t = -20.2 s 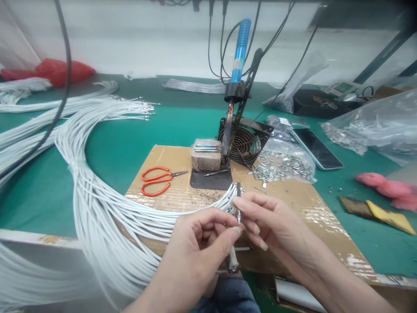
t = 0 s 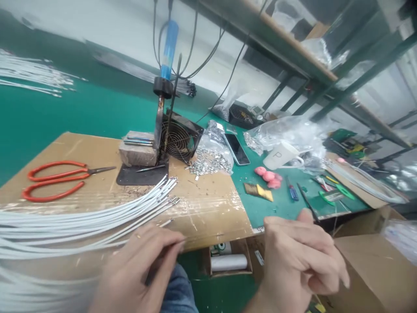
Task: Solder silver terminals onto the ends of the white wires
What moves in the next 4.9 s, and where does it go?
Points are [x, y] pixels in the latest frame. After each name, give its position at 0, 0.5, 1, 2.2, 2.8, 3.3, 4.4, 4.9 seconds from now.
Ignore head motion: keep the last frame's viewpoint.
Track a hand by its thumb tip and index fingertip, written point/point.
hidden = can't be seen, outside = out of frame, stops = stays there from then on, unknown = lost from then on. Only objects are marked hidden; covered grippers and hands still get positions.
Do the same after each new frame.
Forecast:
silver nail clipper: [163, 226] [244, 264] [246, 260] [249, 264] hidden hidden hidden hidden
left hand: [174, 247]/[183, 245] [235, 265]/[253, 270] [243, 265]/[262, 261] [242, 272]/[262, 266] [238, 256]/[251, 260] [236, 255]/[249, 259] [236, 256]/[253, 263] [230, 259]/[247, 262]
right hand: [290, 208]/[352, 276] [303, 210]/[331, 269] [293, 203]/[331, 268] [290, 201]/[325, 263] [296, 207]/[313, 259] [290, 207]/[315, 263] [296, 205]/[303, 236] [296, 208]/[319, 263]

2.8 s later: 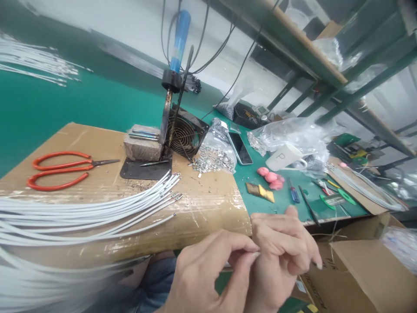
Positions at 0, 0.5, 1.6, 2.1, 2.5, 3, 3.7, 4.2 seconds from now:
left hand: [242, 253]/[255, 258] [239, 252]/[254, 257] [240, 253]/[257, 261] [233, 256]/[251, 259] [239, 254]/[255, 258] [240, 251]/[257, 256] [238, 251]/[255, 260] [251, 229]/[244, 242]
right hand: [301, 208]/[320, 260] [295, 208]/[318, 264] [300, 206]/[307, 237] [302, 209]/[323, 264] [300, 203]/[312, 253] [300, 202]/[309, 250] [299, 209]/[317, 266] [296, 211]/[316, 267]

